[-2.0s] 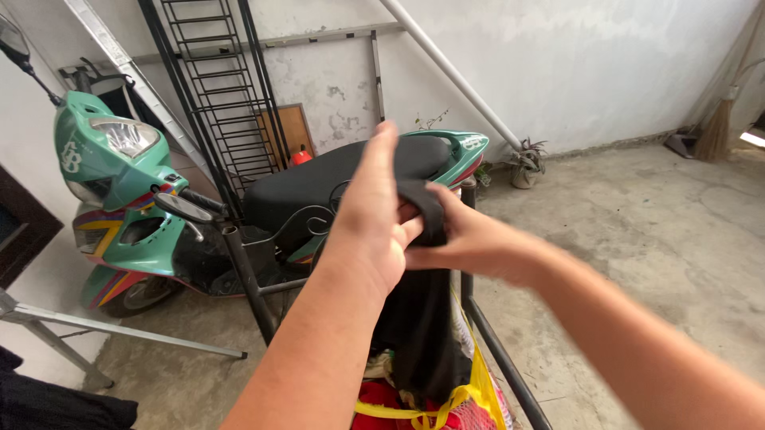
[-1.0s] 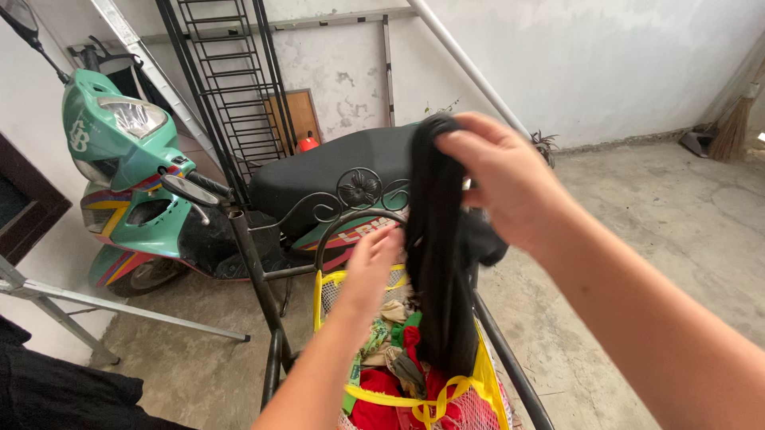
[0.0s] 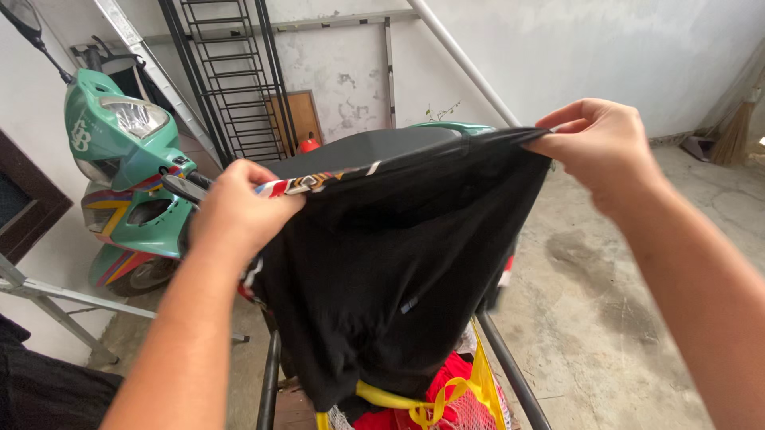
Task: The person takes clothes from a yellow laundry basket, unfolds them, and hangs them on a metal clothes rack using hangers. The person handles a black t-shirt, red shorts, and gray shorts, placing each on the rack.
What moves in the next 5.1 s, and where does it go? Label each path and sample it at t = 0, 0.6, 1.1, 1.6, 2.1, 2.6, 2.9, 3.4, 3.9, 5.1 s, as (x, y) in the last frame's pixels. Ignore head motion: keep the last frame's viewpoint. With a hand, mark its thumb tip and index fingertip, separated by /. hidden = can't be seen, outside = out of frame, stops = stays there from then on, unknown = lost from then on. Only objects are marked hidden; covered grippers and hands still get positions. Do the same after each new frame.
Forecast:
black t-shirt with colorful logo: (388, 263) (406, 259) (390, 269) (384, 262) (261, 315) hidden hidden hidden hidden hidden
left hand: (297, 202)/(270, 190) (303, 177)/(312, 174) (307, 204)/(299, 198) (232, 114)/(249, 118) (37, 233)/outside unknown
right hand: (530, 144)/(543, 130) (536, 156)/(521, 162) (529, 136)/(537, 140) (444, 248)/(452, 225) (343, 50)/(299, 66) unknown

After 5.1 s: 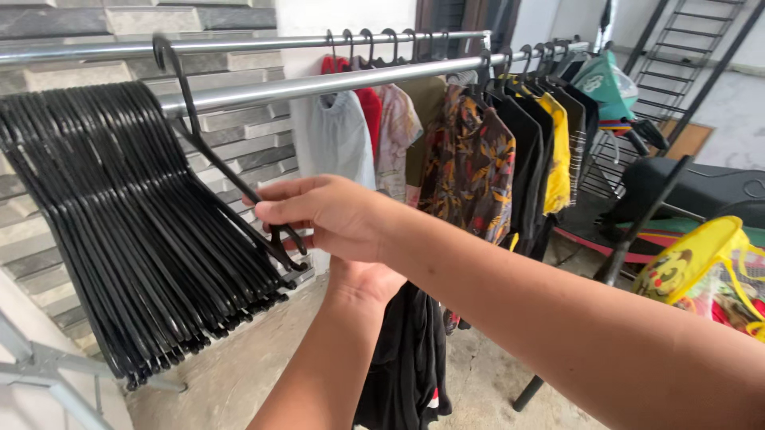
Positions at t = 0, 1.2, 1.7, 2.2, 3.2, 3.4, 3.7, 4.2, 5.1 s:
black t-shirt with colorful logo: (404, 358) (521, 279) (611, 291) (527, 264) (539, 271) (559, 276) (554, 274) (526, 245) (557, 269)
black plastic hanger: (221, 167) (590, 193) (717, 118) (714, 173) (631, 228) (627, 245) (705, 205) (672, 210) (613, 258)
left hand: (351, 202)/(381, 190) (566, 129)/(560, 136) (625, 168)/(595, 175) (566, 101)/(558, 94) (561, 124)/(563, 120) (576, 128)/(580, 114) (565, 155)/(580, 75) (569, 145)/(593, 108) (606, 129)/(597, 125)
right hand: (261, 204)/(250, 200) (567, 213)/(566, 206) (691, 184)/(688, 183) (755, 220)/(754, 191) (671, 243)/(671, 248) (672, 255)/(664, 250) (762, 220)/(764, 225) (732, 227)/(724, 221) (612, 259)/(609, 255)

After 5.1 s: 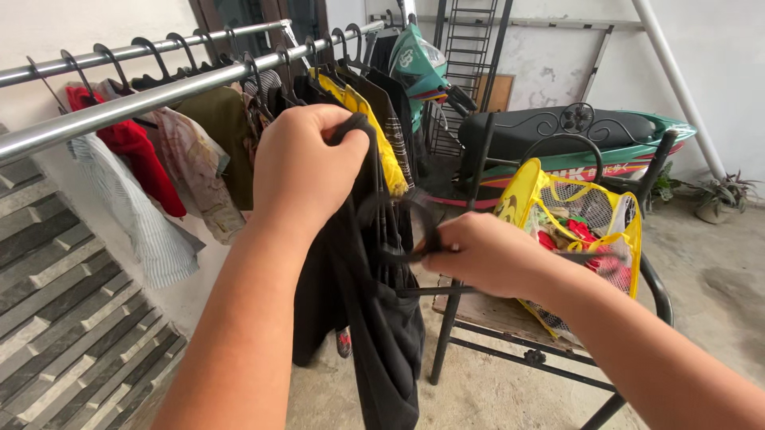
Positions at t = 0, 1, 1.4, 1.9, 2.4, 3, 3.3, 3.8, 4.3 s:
black t-shirt with colorful logo: (365, 299) (398, 298) (404, 288) (374, 275) (363, 262) (355, 266) (348, 272) (396, 277) (414, 267)
black plastic hanger: (424, 257) (465, 191) (474, 189) (445, 146) (428, 99) (364, 86) (353, 148) (430, 131) (419, 129)
left hand: (359, 140)/(355, 135) (425, 156)/(417, 160) (451, 181)/(440, 169) (394, 141)/(371, 151) (363, 113)/(334, 119) (285, 99)/(268, 116) (278, 138)/(251, 135) (367, 152)/(346, 150) (334, 122)/(324, 132)
right hand: (421, 259)/(422, 253) (465, 206)/(457, 203) (481, 213)/(470, 203) (438, 209)/(476, 185) (437, 229)/(410, 258) (484, 246)/(466, 218) (514, 177)/(502, 158) (479, 139)/(479, 127) (481, 146)/(497, 139)

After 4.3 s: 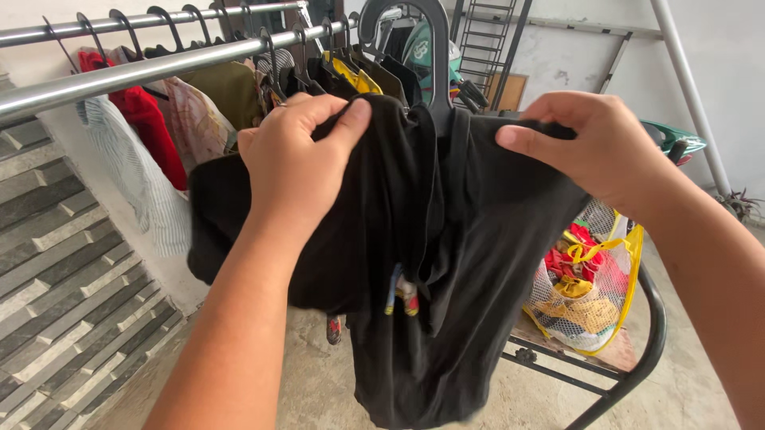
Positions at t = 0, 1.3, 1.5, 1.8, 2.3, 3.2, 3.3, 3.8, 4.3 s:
black t-shirt with colorful logo: (424, 257) (433, 248) (412, 261) (399, 262) (416, 261) (482, 290) (486, 298) (502, 288) (509, 301)
black plastic hanger: (442, 119) (446, 115) (439, 89) (442, 119) (429, 109) (502, 134) (509, 132) (523, 148) (570, 178)
left hand: (360, 104)/(347, 115) (351, 112)/(349, 105) (341, 88)/(339, 89) (346, 106)/(346, 106) (335, 108)/(334, 103) (427, 89)/(432, 88) (425, 95)/(433, 93) (425, 106)/(418, 120) (493, 151)/(479, 145)
right hand: (502, 142)/(519, 136) (631, 58)/(625, 61) (585, 91)/(575, 80) (561, 139)/(555, 132) (584, 106)/(577, 102) (578, 164)/(596, 149) (595, 162)/(614, 149) (614, 176)/(631, 161) (695, 141)/(677, 149)

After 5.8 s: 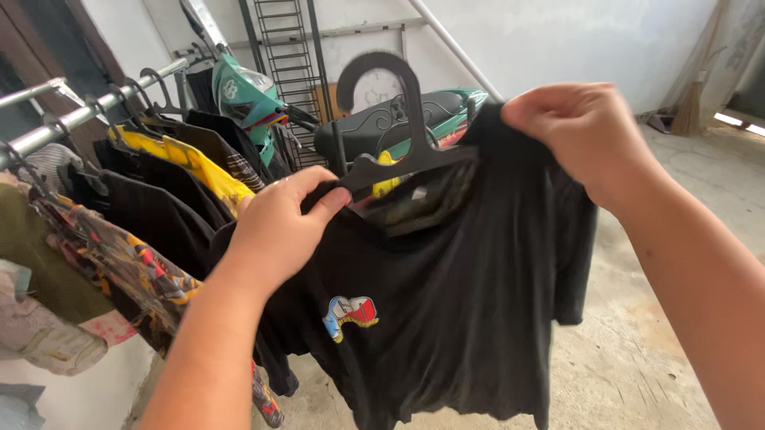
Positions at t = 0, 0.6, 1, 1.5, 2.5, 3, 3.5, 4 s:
black t-shirt with colorful logo: (430, 293) (367, 285) (387, 285) (376, 286) (285, 326) (268, 343) (235, 345) (175, 315)
black plastic hanger: (412, 164) (369, 142) (355, 160) (333, 139) (228, 141) (185, 202) (121, 247) outside
left hand: (346, 193)/(335, 183) (281, 168)/(280, 177) (307, 181)/(293, 176) (238, 129)/(255, 151) (99, 207)/(100, 206) (6, 293)/outside outside outside/(2, 280)
right hand: (509, 115)/(506, 111) (484, 109)/(473, 110) (489, 92)/(486, 87) (413, 124)/(416, 124) (324, 111)/(316, 93) (274, 181)/(284, 174) (164, 234)/(151, 230) (29, 217)/(41, 211)

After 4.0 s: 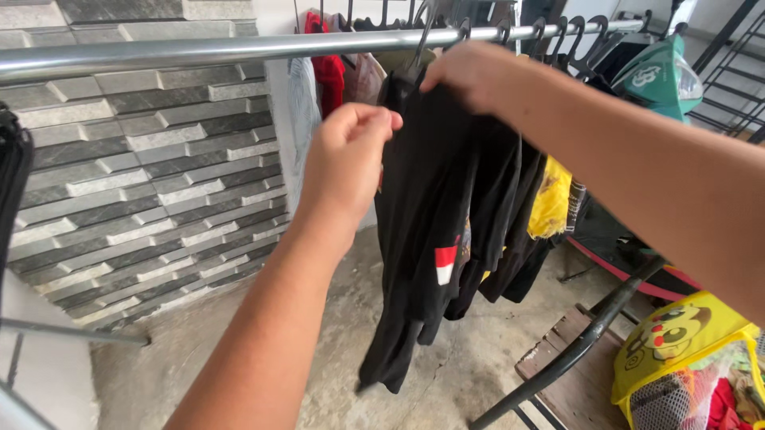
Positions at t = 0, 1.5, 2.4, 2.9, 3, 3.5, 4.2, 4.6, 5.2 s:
left hand: (384, 117)/(394, 127) outside outside outside outside outside outside outside outside
right hand: (423, 82)/(431, 83) outside outside outside outside outside outside outside outside

